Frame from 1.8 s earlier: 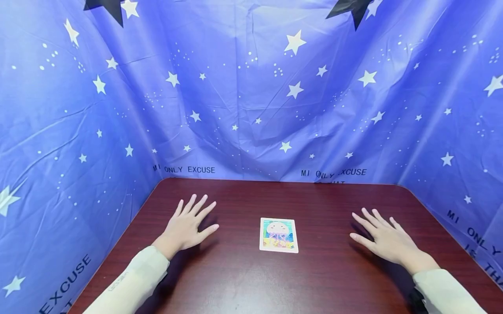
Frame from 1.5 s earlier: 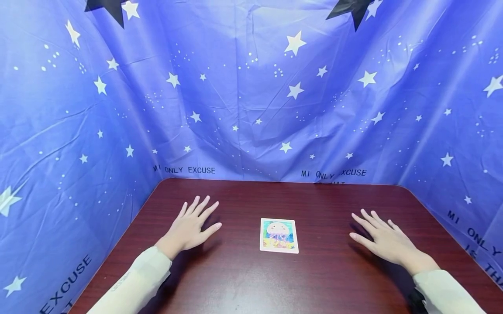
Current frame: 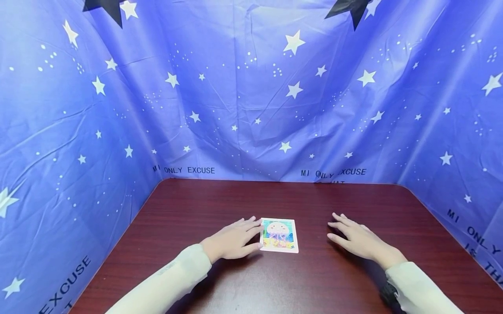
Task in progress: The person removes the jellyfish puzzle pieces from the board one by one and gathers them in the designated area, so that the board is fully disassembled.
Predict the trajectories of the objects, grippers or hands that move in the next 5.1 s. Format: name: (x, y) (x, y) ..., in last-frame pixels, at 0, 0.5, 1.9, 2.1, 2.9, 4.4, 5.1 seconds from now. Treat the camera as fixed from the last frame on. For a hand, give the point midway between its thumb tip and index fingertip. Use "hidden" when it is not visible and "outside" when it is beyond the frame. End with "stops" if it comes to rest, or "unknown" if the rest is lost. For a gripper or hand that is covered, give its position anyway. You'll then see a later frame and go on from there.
left hand: (266, 237) (283, 244) (289, 249) unknown
right hand: (333, 232) (327, 233) (295, 230) (294, 230) (295, 229) (294, 227) (292, 224)

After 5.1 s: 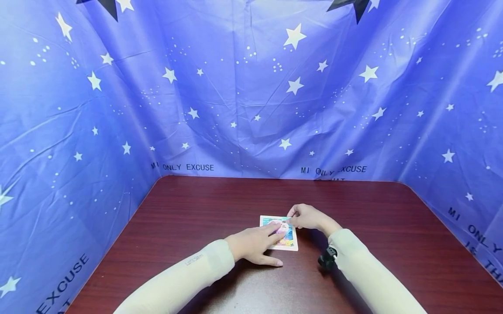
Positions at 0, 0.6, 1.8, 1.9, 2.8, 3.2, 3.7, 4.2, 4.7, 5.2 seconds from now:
blue and pink corner puzzle piece: (289, 222) (300, 217) (363, 228) (366, 230) (372, 233) stops
right hand: (292, 222) (305, 217) (370, 229) (373, 230) (378, 231) (376, 228) (354, 224) (322, 224) (298, 223) (288, 226)

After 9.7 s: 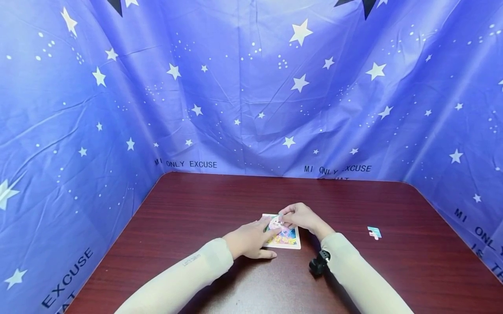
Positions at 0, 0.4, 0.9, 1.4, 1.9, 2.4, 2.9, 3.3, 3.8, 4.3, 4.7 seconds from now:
pale pink jellyfish head puzzle piece: (277, 221) (277, 220) (277, 219) (287, 218) (316, 213) (345, 218) (358, 229) stops
right hand: (283, 220) (282, 221) (282, 221) (292, 217) (321, 213) (353, 219) (365, 230) (365, 229) (364, 229) (351, 224) (332, 223)

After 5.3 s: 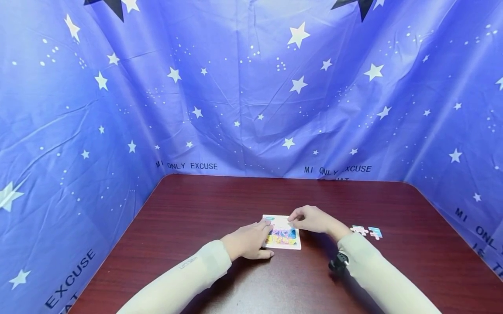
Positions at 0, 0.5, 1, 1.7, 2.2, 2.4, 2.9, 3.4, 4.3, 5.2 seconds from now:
turquoise corner puzzle piece: (270, 220) (270, 220) (270, 220) (269, 221) (270, 220) (271, 220) (270, 220) (280, 218) (324, 220) (344, 225)
left hand: (277, 241) (276, 243) (276, 245) (276, 254) stops
right hand: (295, 225) (279, 227) (279, 227) (280, 223) (278, 220) (278, 220) (276, 219) (285, 217) (330, 219) (350, 225)

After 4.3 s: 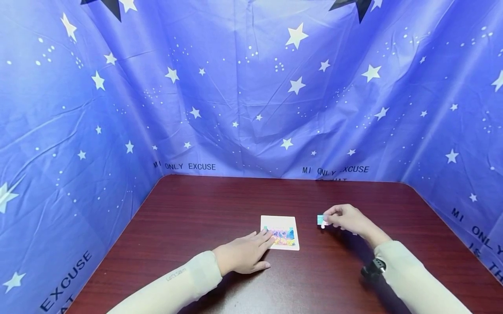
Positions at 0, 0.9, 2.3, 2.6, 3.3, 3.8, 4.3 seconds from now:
turquoise corner puzzle piece: (322, 221) (342, 226) stops
right hand: (328, 220) (347, 226) (332, 225) (317, 229) (296, 236) stops

